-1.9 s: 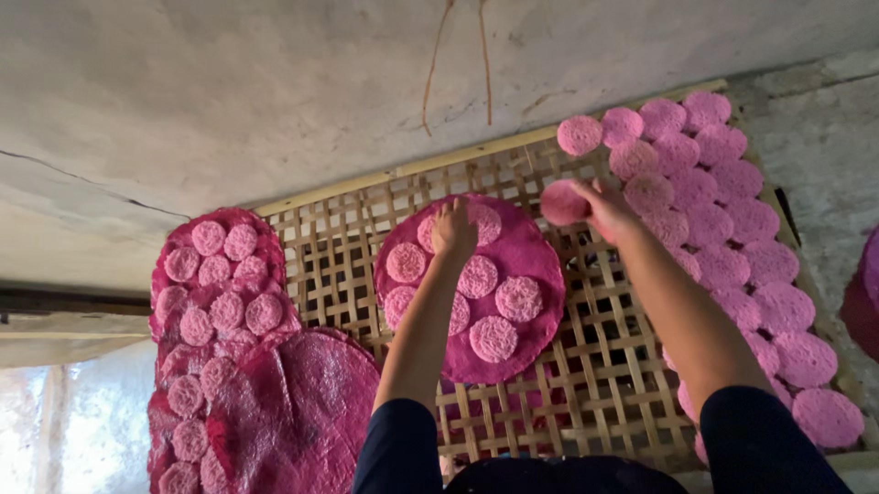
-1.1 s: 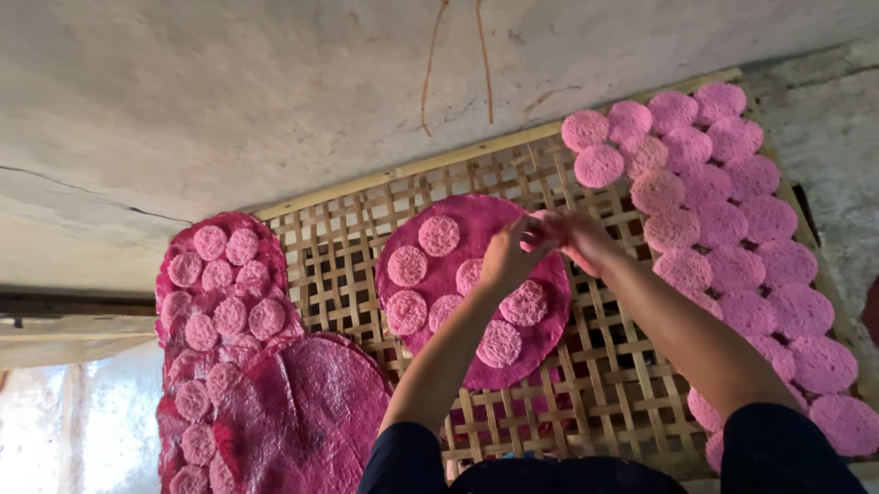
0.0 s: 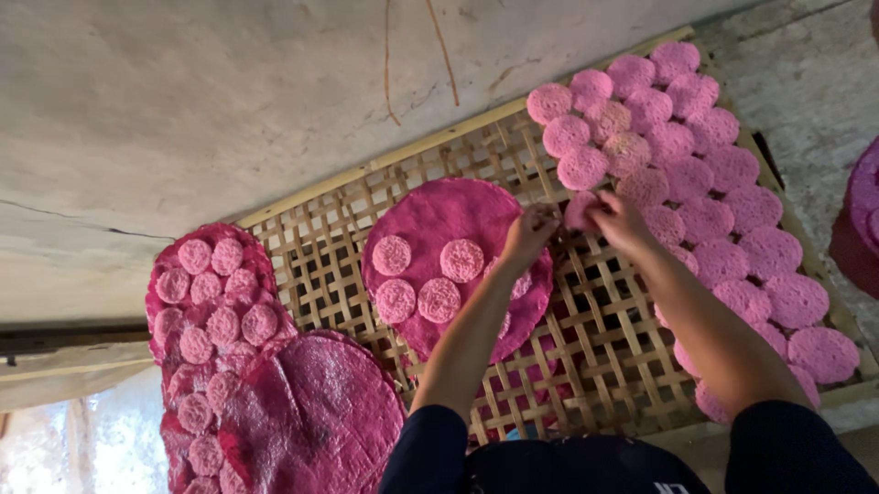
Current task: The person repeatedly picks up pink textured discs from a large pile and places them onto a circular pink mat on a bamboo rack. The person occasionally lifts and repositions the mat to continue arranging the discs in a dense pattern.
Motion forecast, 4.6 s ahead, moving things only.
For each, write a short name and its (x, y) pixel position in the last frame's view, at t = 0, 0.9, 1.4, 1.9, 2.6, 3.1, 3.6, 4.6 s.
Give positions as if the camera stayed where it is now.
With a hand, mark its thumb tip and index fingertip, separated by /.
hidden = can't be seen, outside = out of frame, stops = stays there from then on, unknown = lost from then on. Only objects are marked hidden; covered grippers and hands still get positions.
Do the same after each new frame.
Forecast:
pink textured disc: (582, 210) (566, 270) stops
pink textured disc: (461, 259) (491, 307) (560, 310) (569, 332) stops
pink textured disc: (515, 281) (491, 301) (477, 313) (483, 323) (563, 346) (602, 350) stops
pink textured disc: (500, 324) (500, 324) (500, 324) (500, 324) (500, 324) (464, 347) (588, 361) (627, 365)
pink textured disc: (438, 299) (438, 299) (438, 299) (438, 299) (438, 299) (438, 299) (411, 329) (634, 390)
left hand: (559, 223)/(553, 207) (489, 283)/(482, 288) (475, 311)/(468, 279) (492, 311)/(489, 317) (543, 324)/(544, 308) (468, 341)/(460, 326) (410, 314)/(410, 286) (394, 301)/(373, 276)
right hand: (588, 214)/(582, 207) (519, 291)/(502, 302) (577, 276)/(575, 262) (552, 312)/(552, 307) (580, 318)/(578, 304) (514, 369)/(517, 352) (597, 357)/(606, 336) (641, 370)/(655, 360)

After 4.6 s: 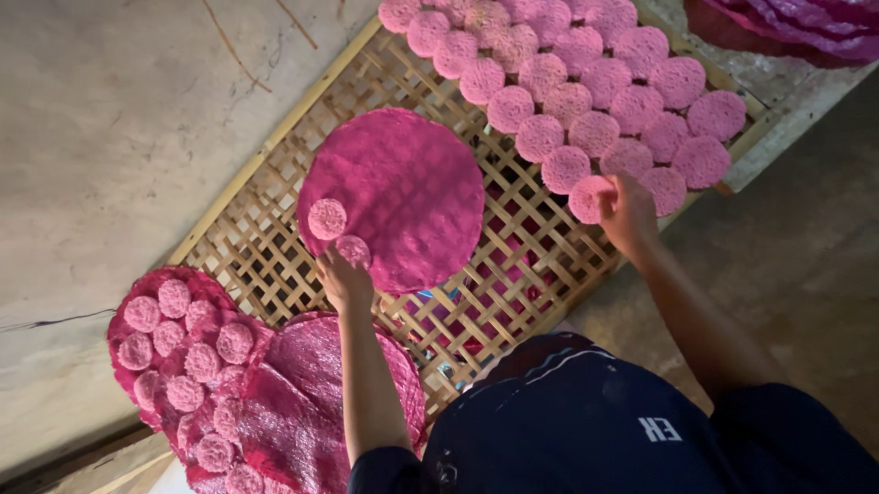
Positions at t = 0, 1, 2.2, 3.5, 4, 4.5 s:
round magenta mat: (390, 200) (390, 200) (425, 209) (372, 261) (353, 392) (349, 376)
stack of glossy magenta mats: (323, 402) (323, 402) (323, 402) (323, 402) (298, 441) (300, 401)
pink textured disc: (592, 199) (576, 187) stops
pink textured disc: (352, 252) (459, 248) (620, 171) stops
pink textured disc: (327, 218) (327, 218) (357, 244) (385, 19) (385, 7) outside
left hand: (359, 261)/(328, 249) (460, 258)/(451, 247) (352, 264)/(342, 262) (314, 340)/(314, 337) (325, 459)/(315, 465) (332, 429)/(297, 454)
right hand: (598, 194)/(606, 178) (494, 243)/(477, 254) (396, 246)/(383, 235) (370, 60)/(356, 38) (371, 315)/(350, 280) (361, 299)/(356, 286)

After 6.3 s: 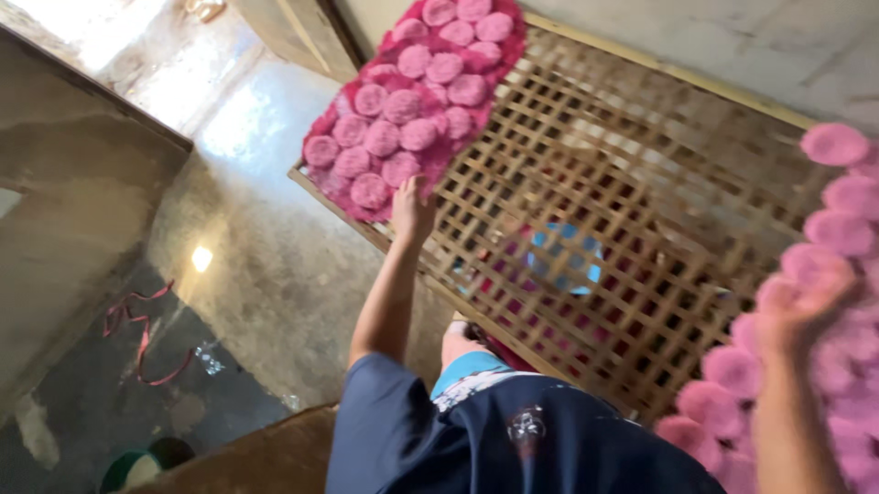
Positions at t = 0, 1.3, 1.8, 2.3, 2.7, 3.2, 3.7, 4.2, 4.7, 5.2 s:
wrinkled round magenta mat: (378, 148) (612, 231) stops
pink textured disc: hidden (676, 222) (678, 219) (850, 178) outside outside stops
pink textured disc: hidden (648, 186) (649, 185) (677, 169) (708, 160) (815, 191) outside outside stops
pink textured disc: hidden (597, 161) (597, 161) (597, 161) (597, 161) (597, 161) (613, 160) (834, 242) outside outside
pink textured disc: hidden (634, 278) (634, 278) (634, 278) (634, 278) (634, 278) (634, 278) (634, 278) (640, 281) (781, 295)
left hand: (434, 197)/(424, 179) (617, 189)/(615, 162) (635, 185)/(632, 168) (654, 171)/(652, 160) (676, 170)/(675, 156) (691, 173)/(698, 154) (602, 157)/(590, 157) (660, 274)/(686, 250) (650, 277)/(643, 265) (614, 229)/(628, 194)

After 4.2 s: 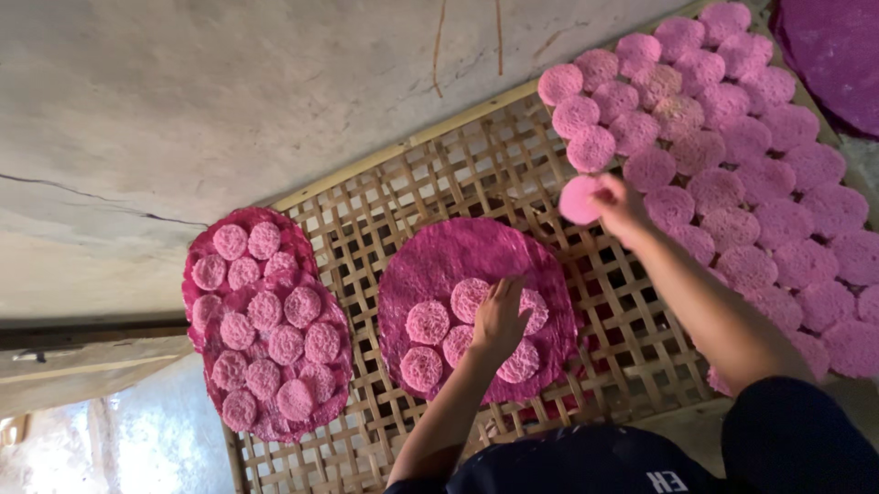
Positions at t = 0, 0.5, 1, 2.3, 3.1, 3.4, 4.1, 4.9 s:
pink textured disc: (581, 199) (600, 193) stops
pink textured disc: (530, 312) (527, 319) (604, 236) (613, 228) stops
pink textured disc: (471, 299) (471, 299) (471, 303) (609, 271) (629, 256) stops
pink textured disc: (518, 361) (518, 361) (518, 361) hidden (552, 386) (617, 313) (645, 303) (645, 303)
pink textured disc: (460, 344) (460, 344) (460, 344) (460, 344) (460, 344) (465, 348) (548, 379) (667, 345)
pink textured disc: (427, 322) (427, 322) (427, 322) (427, 322) (427, 322) (427, 322) (427, 322) (455, 303)
left hand: (531, 307)/(525, 276) (529, 312)/(518, 307) (476, 305)/(456, 278) (591, 274)/(580, 258) (551, 386)/(548, 370) (473, 346)/(461, 312) (538, 382)/(530, 363) (458, 304)/(452, 308)
right hand: (586, 203)/(588, 193) (596, 234)/(596, 222) (612, 237)/(613, 226) (620, 270)/(633, 248) (560, 378)/(551, 365) (629, 297)/(630, 284) (565, 360)/(552, 357) (601, 332)/(604, 319)

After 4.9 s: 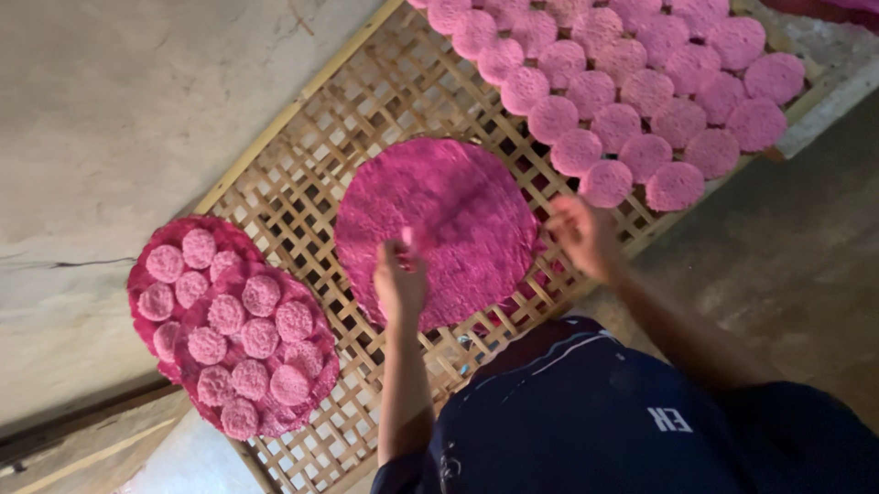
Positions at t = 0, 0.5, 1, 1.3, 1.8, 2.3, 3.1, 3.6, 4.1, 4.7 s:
wrinkled round magenta mat: (435, 233) (435, 233) (435, 233) (435, 233) (435, 233) (404, 160) outside hidden hidden hidden
crinkled round magenta mat: (257, 353) (257, 353) (257, 353) (257, 353) (257, 353) (257, 353) (257, 353) (257, 353) (282, 382) (341, 349)
pink textured disc: (409, 242) (624, 220) (650, 221) (650, 221) (650, 221) (650, 221) (650, 221) (650, 221) (650, 221) hidden
pink textured disc: (401, 305) (408, 296) (467, 291) (488, 103) (408, 12) (427, 7) stops
left hand: (415, 244)/(412, 251) (417, 289)/(396, 267) (473, 293)/(463, 292) (475, 285)/(432, 262) (484, 274)/(437, 254) (474, 279)/(427, 260) (477, 275)/(429, 281) (479, 342)/(436, 355) (362, 343)/(337, 340) (410, 299)/(404, 292)
right hand: (558, 214)/(557, 202) (630, 222)/(637, 206) (518, 264)/(500, 274) (495, 104)/(494, 101) (414, 1)/outside (415, 146)/(399, 109) outside unknown

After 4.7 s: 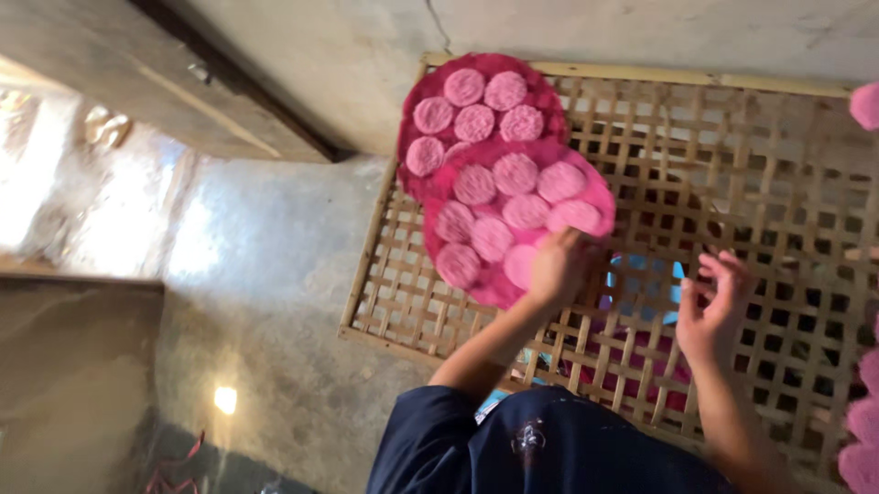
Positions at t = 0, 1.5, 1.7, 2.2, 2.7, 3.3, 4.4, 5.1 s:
crinkled round magenta mat: (518, 222) (678, 233) stops
pink textured disc: (515, 173) outside outside stops
pink textured disc: (474, 184) (636, 183) (671, 165) (855, 151) outside stops
pink textured disc: (560, 181) (560, 181) (560, 181) (687, 210) (686, 215) (867, 196) outside outside
pink textured disc: (525, 211) (525, 211) (525, 211) (525, 211) (525, 211) (638, 245) (845, 238) (861, 230)
pink textured disc: (573, 218) (573, 218) (573, 218) (573, 218) (573, 218) (573, 218) (689, 262) (796, 273)
left hand: (586, 253)/(587, 243) (617, 185)/(605, 178) (653, 171)/(643, 164) (690, 209)/(695, 174) (682, 216)/(673, 206) (656, 247)/(653, 212) (681, 259)/(673, 235) (650, 287)/(666, 251)
right hand: (686, 280)/(702, 261) outside outside (834, 168)/(840, 155) (837, 171)/(856, 161) (869, 199)/outside (850, 243)/(873, 231) (805, 284)/(814, 271)

